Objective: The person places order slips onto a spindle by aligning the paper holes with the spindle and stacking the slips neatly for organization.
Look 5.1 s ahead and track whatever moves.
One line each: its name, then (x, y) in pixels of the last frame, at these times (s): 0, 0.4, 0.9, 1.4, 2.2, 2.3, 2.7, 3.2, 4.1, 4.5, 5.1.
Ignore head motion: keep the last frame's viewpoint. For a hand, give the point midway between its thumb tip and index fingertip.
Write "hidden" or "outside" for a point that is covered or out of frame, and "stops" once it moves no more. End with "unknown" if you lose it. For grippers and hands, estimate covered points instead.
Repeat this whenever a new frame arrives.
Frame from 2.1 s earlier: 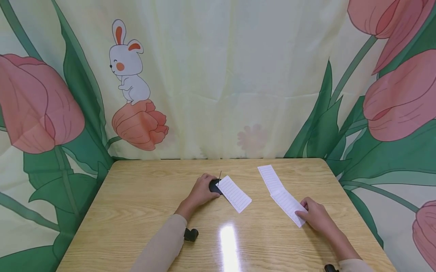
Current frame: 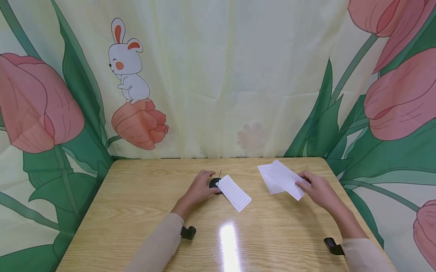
white lined order slip: (287, 180) (279, 174) (266, 172) (256, 169) (245, 169) (244, 169) (241, 172) (241, 173) stops
left hand: (220, 182) (219, 175) (222, 168) (227, 163) (228, 163) (228, 163) (225, 164) (225, 166) stops
right hand: (299, 182) (291, 176) (279, 173) (269, 170) (256, 171) (255, 172) (252, 174) stops

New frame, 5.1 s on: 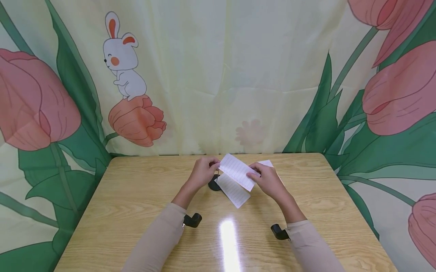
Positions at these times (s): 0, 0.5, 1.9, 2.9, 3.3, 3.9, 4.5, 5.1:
white lined order slip: (238, 172) (237, 175) (233, 187) stops
white lined order slip: (268, 165) (268, 165) (268, 165) (268, 165) (268, 165) (268, 165) (268, 165) (265, 175)
left hand: (222, 165) (222, 167) (220, 178) (219, 179) (219, 180) (217, 177) (218, 181) (219, 183)
right hand: (249, 173) (249, 176) (244, 188) (244, 191) (245, 191) (256, 189) (274, 178) (281, 180)

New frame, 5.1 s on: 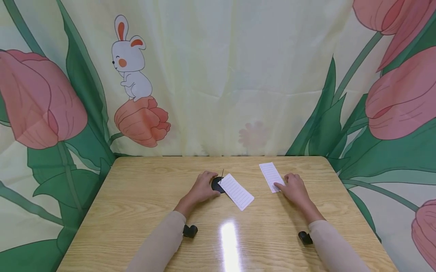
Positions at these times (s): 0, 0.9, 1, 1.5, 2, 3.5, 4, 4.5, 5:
white lined order slip: (272, 177) (272, 177) (272, 177) (273, 176) (273, 178) (270, 166) (261, 163) (252, 162) (245, 166)
left hand: (221, 185) (221, 185) (221, 185) (221, 185) (221, 185) (222, 181) (222, 172) (224, 163) (226, 163)
right hand: (284, 183) (285, 185) (284, 185) (285, 186) (286, 183) (284, 172) (276, 167) (267, 166) (260, 171)

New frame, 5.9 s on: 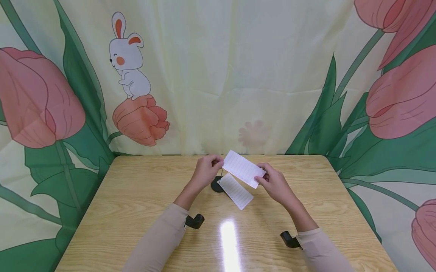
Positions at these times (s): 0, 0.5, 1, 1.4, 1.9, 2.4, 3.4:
white lined order slip: (243, 169) (243, 171) (243, 171) (243, 172) (242, 173) (240, 178) (237, 187)
left hand: (226, 163) (226, 165) (226, 165) (226, 165) (225, 167) (225, 171) (223, 177)
right hand: (258, 174) (258, 175) (257, 176) (257, 177) (256, 177) (253, 183) (250, 192)

